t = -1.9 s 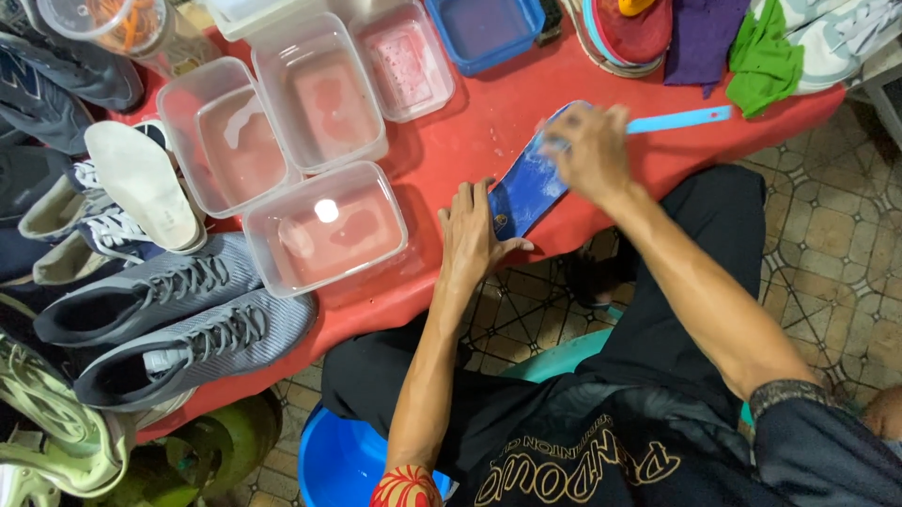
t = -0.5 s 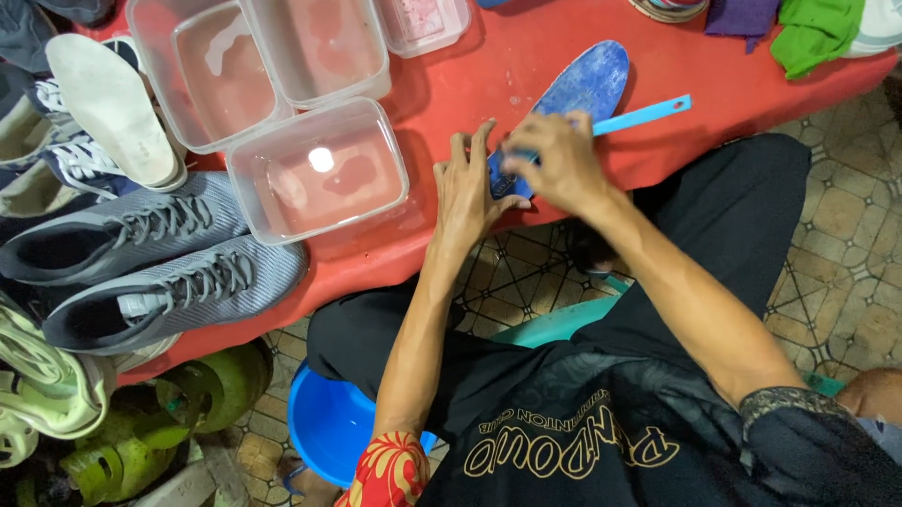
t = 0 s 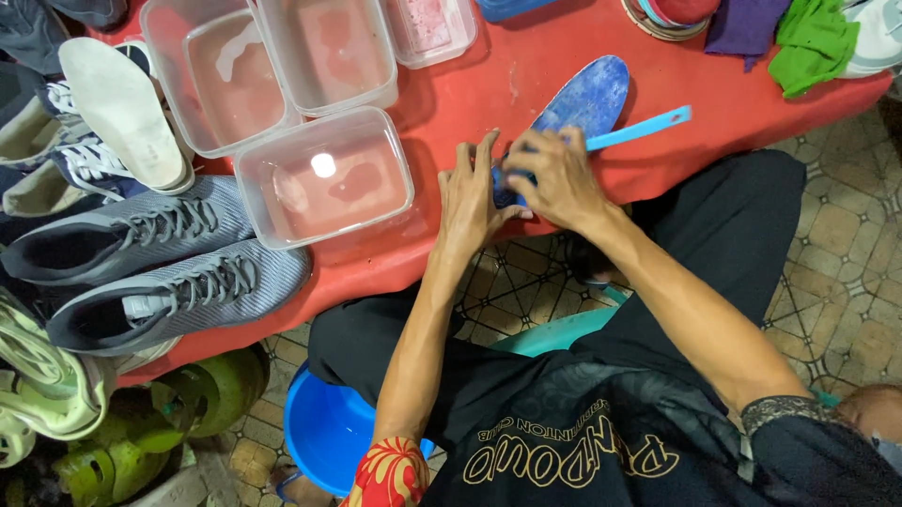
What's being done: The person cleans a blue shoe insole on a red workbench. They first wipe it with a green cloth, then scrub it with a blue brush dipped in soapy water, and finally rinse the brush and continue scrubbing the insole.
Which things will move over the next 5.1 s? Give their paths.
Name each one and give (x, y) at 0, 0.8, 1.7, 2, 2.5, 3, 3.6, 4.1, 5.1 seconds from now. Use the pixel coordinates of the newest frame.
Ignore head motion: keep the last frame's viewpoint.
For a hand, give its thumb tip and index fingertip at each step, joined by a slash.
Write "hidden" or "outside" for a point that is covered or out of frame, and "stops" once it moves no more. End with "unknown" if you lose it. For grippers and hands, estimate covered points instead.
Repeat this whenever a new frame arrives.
light blue long-handled brush: (598, 141) (612, 165) (679, 157) (675, 133) (642, 116) (627, 138) (593, 158) (609, 155) (627, 127)
left hand: (530, 221)/(494, 131) (528, 229)/(504, 140) (529, 228)/(508, 141) (527, 231)/(511, 142) (527, 230)/(495, 120) (528, 230)/(479, 115) (519, 222)/(479, 117) (521, 224)/(484, 117) (527, 222)/(474, 118)
right hand: (510, 168)/(516, 162) (529, 194)/(534, 188) (571, 164)/(571, 161) (561, 148)/(567, 142) (531, 140)/(535, 131) (515, 149)/(522, 141) (505, 172)/(510, 168) (524, 151)/(520, 148) (526, 142)/(541, 129)

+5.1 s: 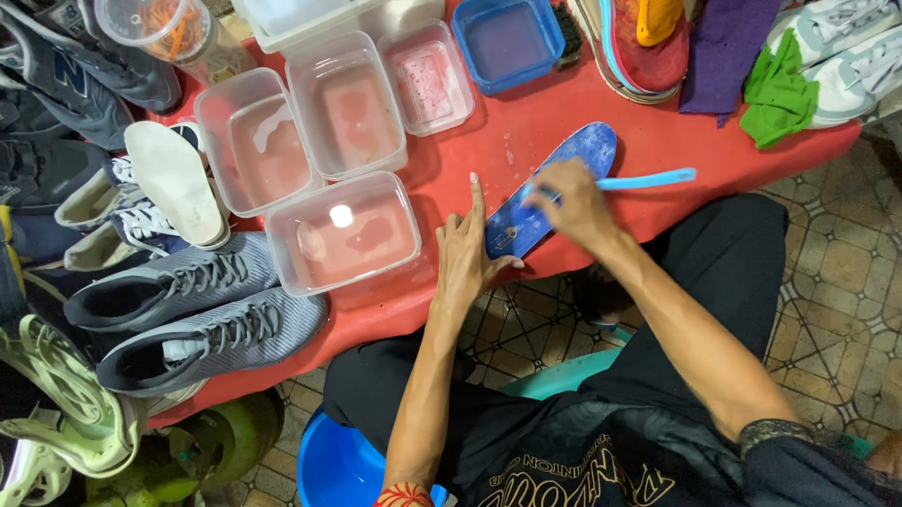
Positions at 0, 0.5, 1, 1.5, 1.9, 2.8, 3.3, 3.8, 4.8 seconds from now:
light blue long-handled brush: (610, 184) (581, 202) (585, 214) (604, 235) (628, 231) (638, 224) (658, 181) (656, 160) (599, 215)
right hand: (521, 199)/(534, 187) (500, 216)/(509, 209) (505, 223)/(511, 221) (517, 234)/(528, 225) (535, 221)/(546, 215) (557, 210)/(563, 201) (557, 177)/(565, 166) (558, 152)/(567, 140) (508, 202)/(516, 195)

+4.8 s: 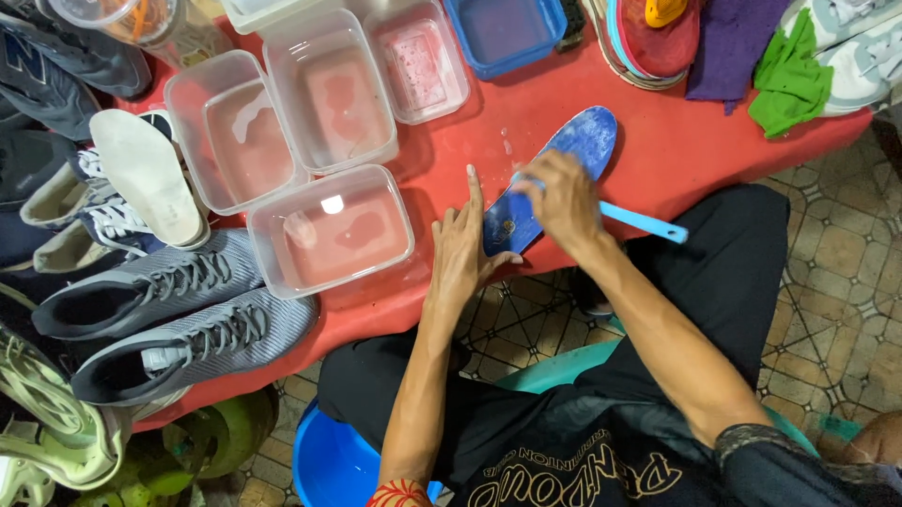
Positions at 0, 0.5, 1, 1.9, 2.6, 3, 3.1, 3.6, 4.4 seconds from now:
light blue long-handled brush: (600, 208) (668, 173) (663, 157) (653, 151) (619, 203) (602, 255) (633, 233) (643, 213) (634, 175)
right hand: (505, 194)/(514, 186) (570, 166)/(575, 160) (578, 136)/(580, 140) (551, 139)/(558, 126) (523, 187)/(527, 182) (522, 233)/(527, 226) (548, 208)/(554, 202) (570, 199)/(563, 193) (548, 166)/(557, 159)

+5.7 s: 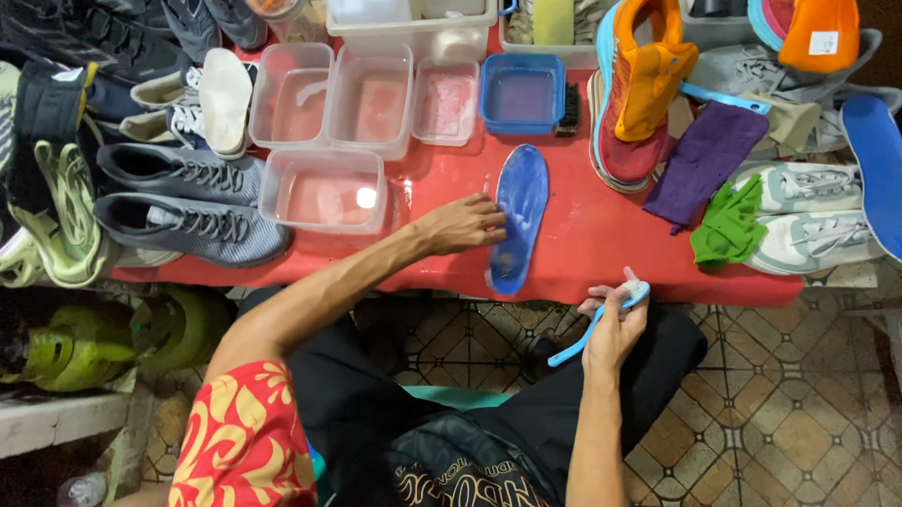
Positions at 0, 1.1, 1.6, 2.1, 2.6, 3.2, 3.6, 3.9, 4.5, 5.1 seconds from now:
blue shoe insole: (519, 218) (464, 236) (422, 248) (463, 233) (478, 236) (460, 233) (446, 239) (445, 235) stops
light blue long-handled brush: (599, 323) (478, 193) (336, 137) (329, 113) (313, 109) (311, 134) (396, 120) (385, 103) (378, 113) (554, 127)
left hand: (489, 231)/(502, 233) (467, 260)/(458, 228) (428, 271)/(418, 236) (444, 250)/(438, 225) (454, 265)/(457, 233) (450, 261)/(447, 231) (442, 264)/(449, 227) stops
right hand: (623, 285)/(628, 269) (456, 183)/(464, 159) (319, 138)/(314, 127) (296, 119)/(301, 126) (281, 110)/(290, 121) (284, 135)/(278, 127) (368, 120)/(374, 124) (356, 107)/(355, 104) (359, 109)/(352, 97) (521, 109)/(522, 101)

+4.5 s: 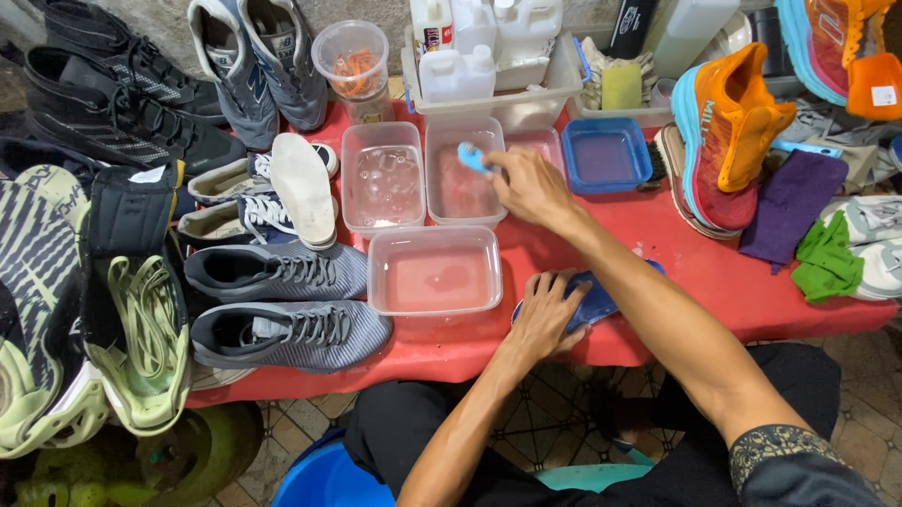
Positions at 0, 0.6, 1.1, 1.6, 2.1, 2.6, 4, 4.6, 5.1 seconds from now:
light blue long-handled brush: (517, 180) (661, 178) (651, 179) (693, 315) (663, 321) (668, 309) (658, 320) (687, 310) (680, 305)
left hand: (585, 329)/(588, 284) (587, 328)/(590, 286) (590, 326)/(587, 281) (600, 322)/(584, 279) stops
right hand: (497, 177)/(484, 166) (625, 163)/(620, 156) (624, 164)/(619, 150) (655, 294)/(640, 277) (648, 303)/(631, 272) (660, 293)/(641, 266) (648, 300)/(631, 275) (662, 299)/(641, 271) (658, 293)/(637, 265)

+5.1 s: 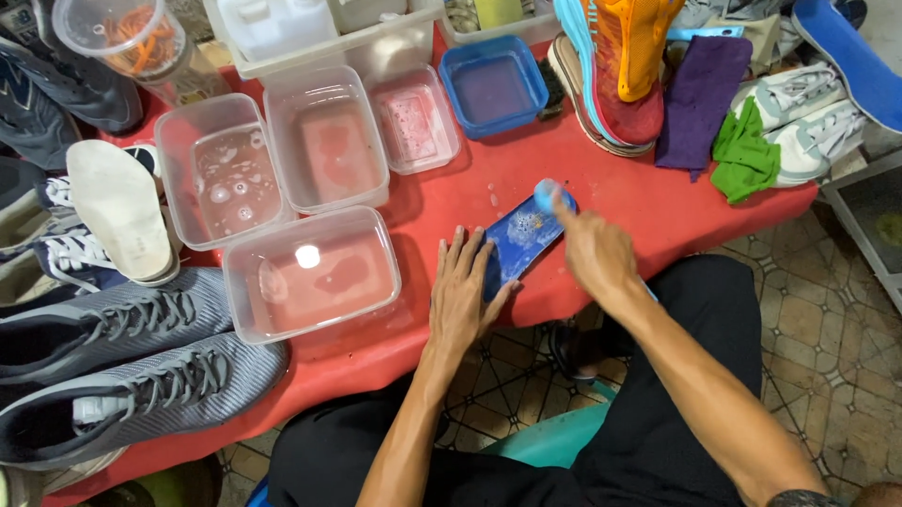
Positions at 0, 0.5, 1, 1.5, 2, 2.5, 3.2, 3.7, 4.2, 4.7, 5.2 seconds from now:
light blue long-handled brush: (598, 245) (596, 257) (596, 275) (598, 276) (584, 255) (578, 261) (609, 257) (590, 276) (550, 276) (554, 287) (569, 278)
left hand: (518, 282)/(492, 242) (517, 283)/(490, 243) (517, 285)/(490, 244) (518, 284)/(490, 242) (516, 284)/(490, 243) (517, 284)/(486, 235) (517, 282)/(484, 228) (516, 285)/(478, 224) (512, 287)/(469, 221) (517, 287)/(473, 220) (521, 292)/(479, 223)
right hand: (573, 237)/(547, 210) (570, 242)/(548, 220) (568, 263)/(549, 249) (569, 258)/(558, 249) (558, 239)/(535, 216) (559, 245)/(526, 219) (577, 247)/(559, 228) (566, 263)/(539, 242) (530, 263)/(500, 236) (538, 269)/(508, 245) (567, 262)/(537, 232)

